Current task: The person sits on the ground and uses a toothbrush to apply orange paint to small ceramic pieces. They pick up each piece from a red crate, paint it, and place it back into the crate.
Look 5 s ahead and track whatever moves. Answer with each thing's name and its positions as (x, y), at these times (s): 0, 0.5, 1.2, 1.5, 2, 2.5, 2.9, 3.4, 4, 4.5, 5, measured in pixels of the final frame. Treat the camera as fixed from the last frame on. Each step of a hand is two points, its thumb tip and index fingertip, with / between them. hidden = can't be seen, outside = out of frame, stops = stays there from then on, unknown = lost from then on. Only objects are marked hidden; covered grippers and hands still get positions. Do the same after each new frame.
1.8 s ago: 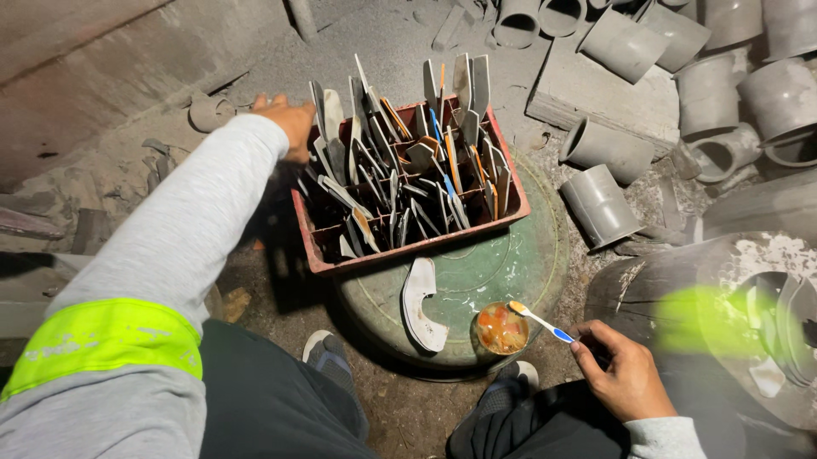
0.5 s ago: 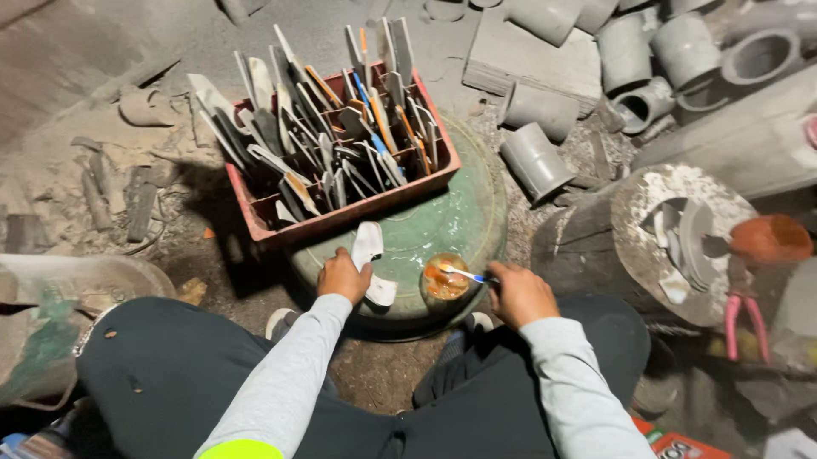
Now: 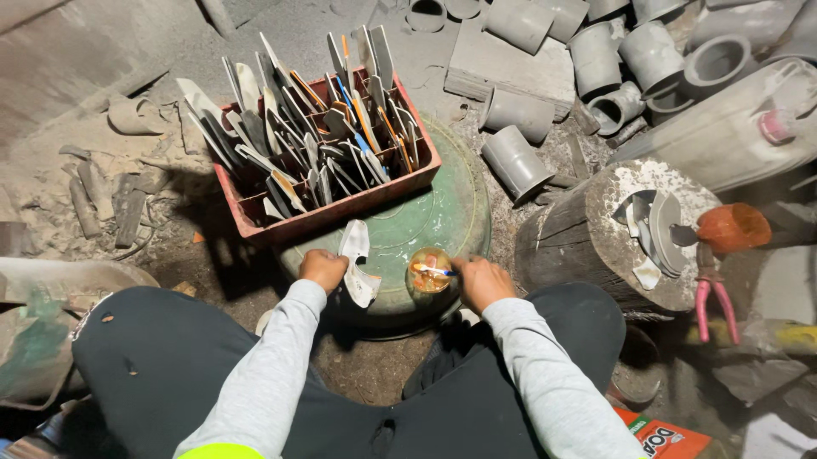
blue and white toothbrush: (438, 270) (436, 270) (465, 300) (454, 266) (428, 264) (459, 253) (466, 252) (443, 283) (411, 273) (429, 267) (501, 247)
white curved flat piece: (354, 265) (358, 270) (363, 251) (367, 251) (382, 252) (384, 249) (383, 250) (378, 245) (392, 255) (391, 254) (384, 245)
left hand: (345, 258)/(336, 264) (349, 252)/(356, 259) (342, 239)/(362, 246) (346, 241)/(364, 250) (361, 245)/(375, 255) (360, 245)/(373, 258) (358, 245)/(371, 258) (354, 239)/(371, 249) (360, 240)/(384, 256) (355, 244)/(380, 259) (349, 239)/(372, 254)
right hand: (467, 278)/(454, 263) (460, 275)/(454, 263) (487, 310)/(490, 302) (478, 291)/(478, 282) (452, 283)/(453, 268) (475, 274)/(476, 261) (482, 274)/(482, 261) (469, 294)/(467, 281) (434, 297)/(433, 283) (448, 290)/(448, 277) (497, 277)/(499, 269)

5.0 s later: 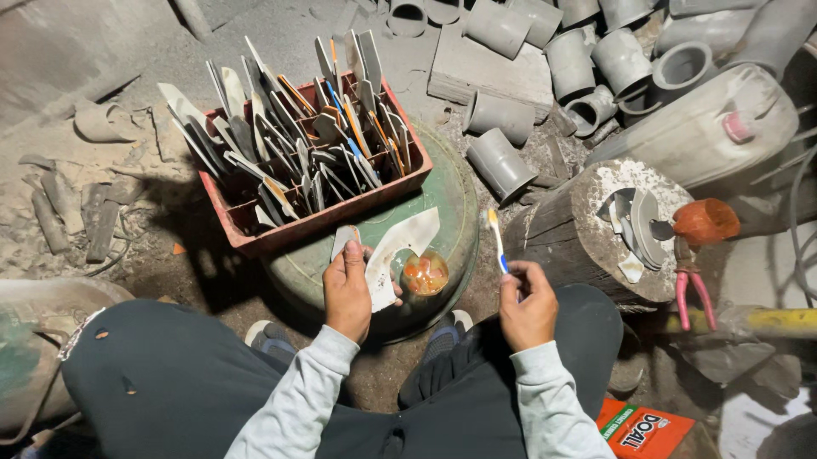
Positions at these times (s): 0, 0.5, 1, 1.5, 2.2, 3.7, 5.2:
blue and white toothbrush: (499, 245) (436, 256) (408, 285) (432, 267) (425, 260) (439, 272) (433, 285)
white curved flat piece: (389, 247) (397, 256) (393, 253) (391, 251) (391, 243) (401, 273) (412, 270)
left hand: (352, 242)/(375, 256) (375, 252)/(390, 266) (350, 242)/(379, 259) (355, 243)/(378, 258) (367, 252)/(370, 237) (359, 299)/(374, 266) (368, 299)/(383, 269)
right hand: (498, 274)/(499, 266) (453, 281)/(453, 270) (440, 304)/(435, 289) (449, 294)/(449, 281) (398, 310)/(421, 272) (467, 278)/(453, 267) (479, 297)/(469, 277)

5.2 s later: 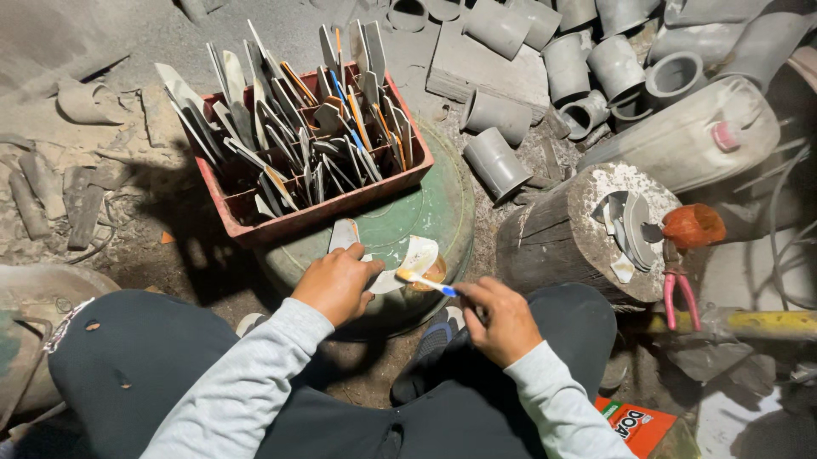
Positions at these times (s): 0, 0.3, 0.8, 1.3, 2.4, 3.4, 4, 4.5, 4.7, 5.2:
blue and white toothbrush: (431, 284) (434, 286) (472, 262) (470, 269) (459, 270) (449, 259) (462, 229) (455, 231) (449, 231) (447, 230)
white curved flat piece: (410, 268) (411, 269) (415, 275) (419, 276) (412, 272) (405, 286) (180, 146) hidden hidden hidden
left hand: (364, 297)/(380, 266) (367, 297)/(384, 266) (368, 301)/(387, 269) (370, 300)/(388, 271) (369, 299)/(385, 268) (357, 298)/(380, 275) (114, 157)/(148, 117) (211, 105)/(219, 101) (216, 103)/(238, 85) (227, 116)/(244, 80)
right hand: (477, 297)/(469, 276) (482, 298)/(471, 275) (505, 277)/(497, 262) (503, 286)/(493, 271) (491, 294)/(483, 275) (488, 268)/(480, 252) (482, 246)/(482, 236) (477, 246)/(475, 234) (472, 247)/(470, 235) (470, 246)/(464, 233)

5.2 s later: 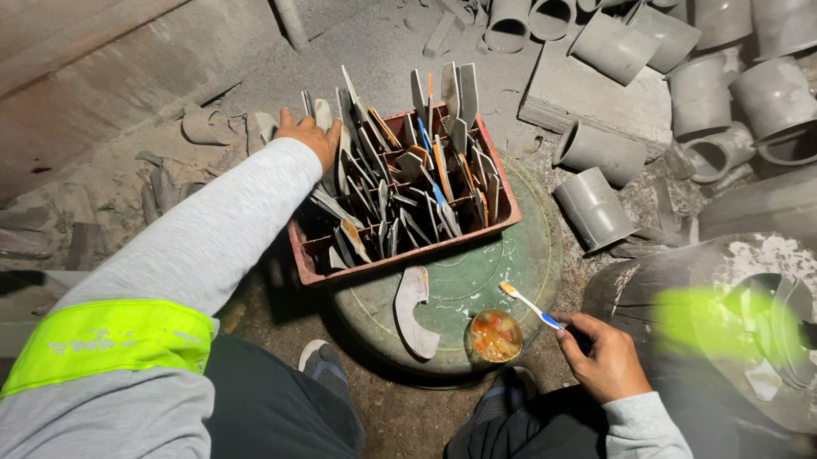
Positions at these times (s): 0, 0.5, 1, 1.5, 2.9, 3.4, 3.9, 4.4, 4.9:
blue and white toothbrush: (534, 309) (538, 314) (539, 314) (513, 342) (526, 404) (515, 411) (516, 435) (537, 414) (520, 409)
pale gray curved flat piece: (406, 314) (406, 314) (406, 314) (412, 309) (431, 368) (460, 407) (464, 426) (471, 439) (476, 445)
left hand: (317, 157)/(338, 120) (295, 175)/(320, 117) (305, 150)/(308, 131) (408, 319)/(387, 301) (410, 340)/(427, 340) (429, 378)/(455, 363) (428, 394)/(455, 379) (433, 403)/(461, 391) (440, 408)/(467, 397)
right hand: (560, 336)/(556, 316) (564, 340)/(559, 322) (561, 339)/(558, 322) (540, 371)/(536, 343) (557, 424)/(558, 408) (559, 445)/(554, 423) outside/(554, 442) (587, 451)/(573, 425) (582, 444)/(568, 418)

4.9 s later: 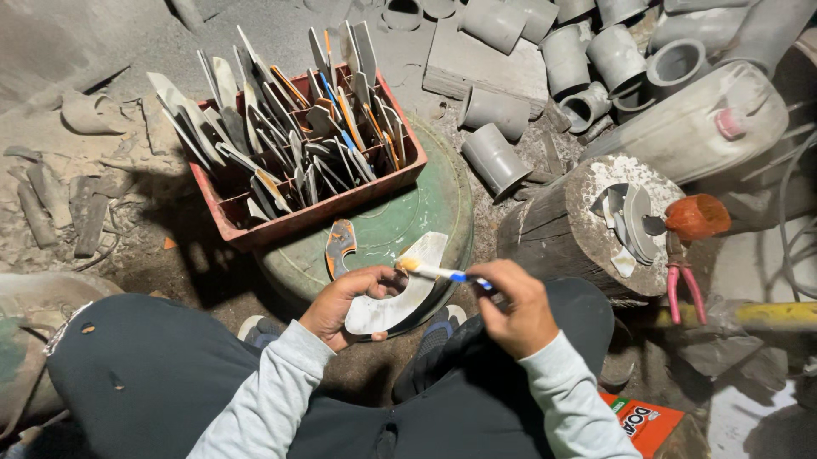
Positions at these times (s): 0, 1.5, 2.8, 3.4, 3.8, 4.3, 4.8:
blue and white toothbrush: (442, 273) (450, 264) (508, 253) (491, 237) (444, 253) (429, 266) (465, 248)
pale gray curved flat piece: (410, 296) (410, 298) (388, 262) (408, 306) (359, 261) (379, 242) (390, 265)
left hand: (379, 289)/(400, 280) (377, 290)/(400, 285) (398, 290)/(409, 254) (380, 286)/(428, 314) (346, 265)/(371, 257) (366, 275)/(376, 254) (376, 265)/(398, 259)
right hand: (491, 285)/(477, 266) (493, 287)/(478, 267) (484, 296)/(476, 283) (484, 276)/(477, 285) (473, 267)/(473, 252) (458, 275)/(446, 258) (487, 273)/(479, 270)

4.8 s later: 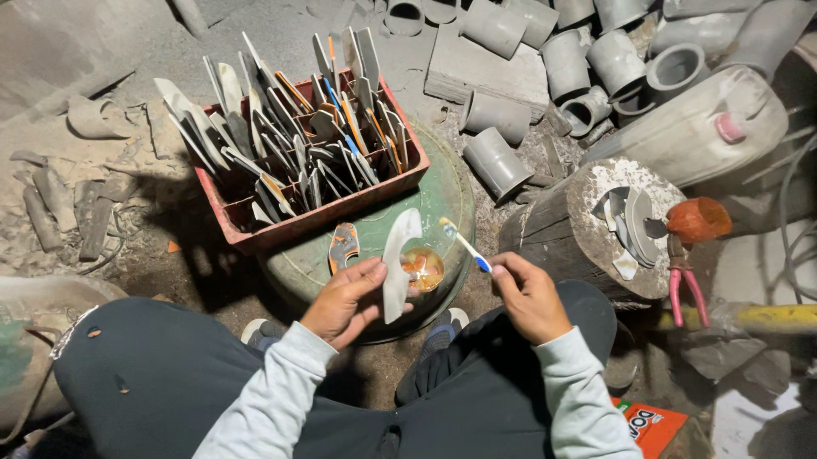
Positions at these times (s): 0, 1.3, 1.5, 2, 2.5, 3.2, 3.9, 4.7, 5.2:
blue and white toothbrush: (470, 249) (457, 245) (472, 239) (469, 234) (452, 267) (453, 257) (450, 253) (439, 263) (448, 262)
pale gray curved flat piece: (394, 265) (404, 264) (399, 260) (400, 265) (380, 244) (208, 155) (224, 191) (204, 183) (204, 183)
orange and gray curved flat piece: (341, 250) (341, 250) (341, 250) (341, 250) (341, 250) (341, 250) (341, 250) (362, 249) (363, 254)
left hand: (381, 265)/(403, 259) (387, 276)/(422, 273) (383, 273)/(416, 270) (378, 273)/(414, 275) (355, 262)/(390, 250) (191, 194)/(200, 178) (208, 159)/(229, 124) (361, 266)/(343, 253) (352, 273)/(328, 254)
right hand: (492, 273)/(484, 270) (474, 271)/(472, 261) (484, 266)/(483, 258) (494, 261)/(491, 248) (480, 279)/(473, 268) (475, 271)/(474, 263) (472, 268)/(471, 260) (464, 279)/(461, 264) (469, 277)/(469, 267)

